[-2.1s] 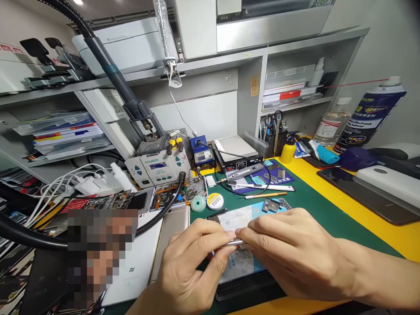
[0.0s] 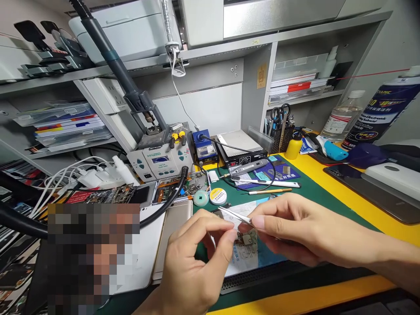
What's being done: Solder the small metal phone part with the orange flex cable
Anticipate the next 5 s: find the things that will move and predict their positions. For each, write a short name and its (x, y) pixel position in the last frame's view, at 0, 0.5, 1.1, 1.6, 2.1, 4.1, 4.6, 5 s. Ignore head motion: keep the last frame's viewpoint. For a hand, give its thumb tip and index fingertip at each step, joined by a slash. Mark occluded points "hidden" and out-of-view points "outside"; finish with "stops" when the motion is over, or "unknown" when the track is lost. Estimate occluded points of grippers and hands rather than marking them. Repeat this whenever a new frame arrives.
steel tweezers: (245, 220) (245, 223) (247, 227) (248, 225) (251, 194) hidden (258, 171) (272, 162)
left hand: (228, 232)/(235, 233) (224, 232)/(234, 224) (227, 232)/(239, 227) (229, 237)/(241, 238) (223, 212)/(224, 225) unknown
right hand: (249, 228)/(267, 253) (245, 238)/(275, 256) (242, 238)/(270, 255) (248, 238)/(249, 242) (248, 203)/(268, 217) unknown

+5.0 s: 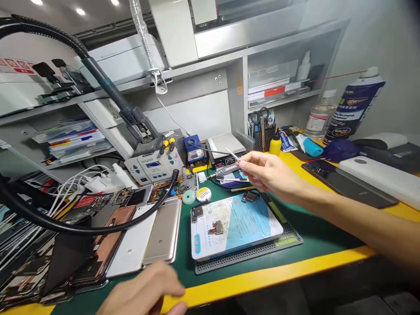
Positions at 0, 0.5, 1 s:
steel tweezers: (240, 161) (252, 168) (250, 183)
small metal phone part with orange flex cable: (216, 228) (217, 229) (203, 224)
right hand: (236, 162)/(241, 168) (241, 187)/(251, 182) (253, 201)/(261, 194)

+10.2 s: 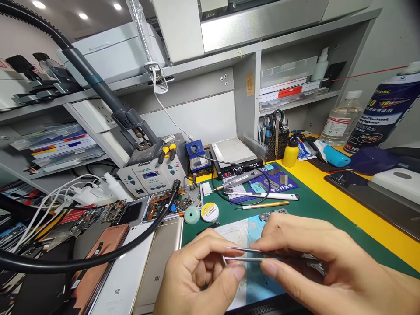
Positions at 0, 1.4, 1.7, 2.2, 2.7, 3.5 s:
steel tweezers: (260, 255) (251, 249) (253, 248) (244, 252) (256, 215) (251, 210)
right hand: (268, 260)/(258, 259) (254, 253)/(252, 259) (267, 254)/(246, 258) (261, 263)/(247, 264) (258, 228)/(253, 226) (251, 221)/(245, 212)

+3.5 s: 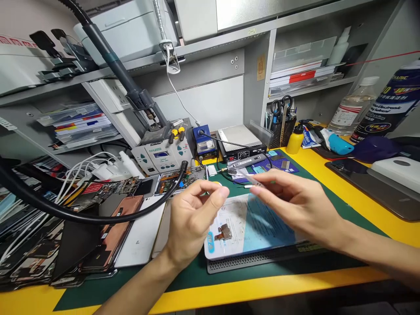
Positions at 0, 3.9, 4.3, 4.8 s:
steel tweezers: (253, 182) hidden (339, 161) (335, 156)

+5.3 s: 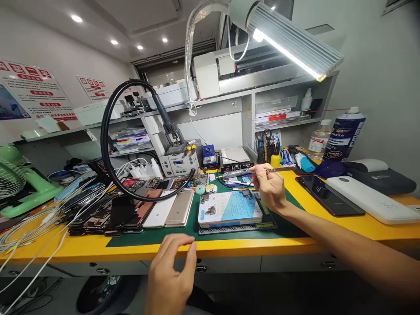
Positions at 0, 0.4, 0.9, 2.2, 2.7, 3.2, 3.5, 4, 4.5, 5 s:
steel tweezers: (270, 170) (263, 188) (259, 192) (252, 199) (260, 209) (262, 209) (261, 208) (260, 207) (260, 202) (260, 202)
small metal phone part with orange flex cable: (210, 211) (210, 211) (222, 212) (230, 209) stops
left hand: (191, 244)/(193, 244) (211, 212)/(211, 206) (221, 211)/(221, 208) (225, 211)/(231, 206) stops
right hand: (248, 170)/(247, 166) (239, 189)/(237, 187) (241, 190)/(235, 193) (242, 201)/(239, 205) (252, 217)/(239, 207) (251, 216)/(241, 207) (251, 214)/(241, 208) (250, 213)/(241, 207) (247, 209)/(242, 205) (248, 209)/(243, 206)

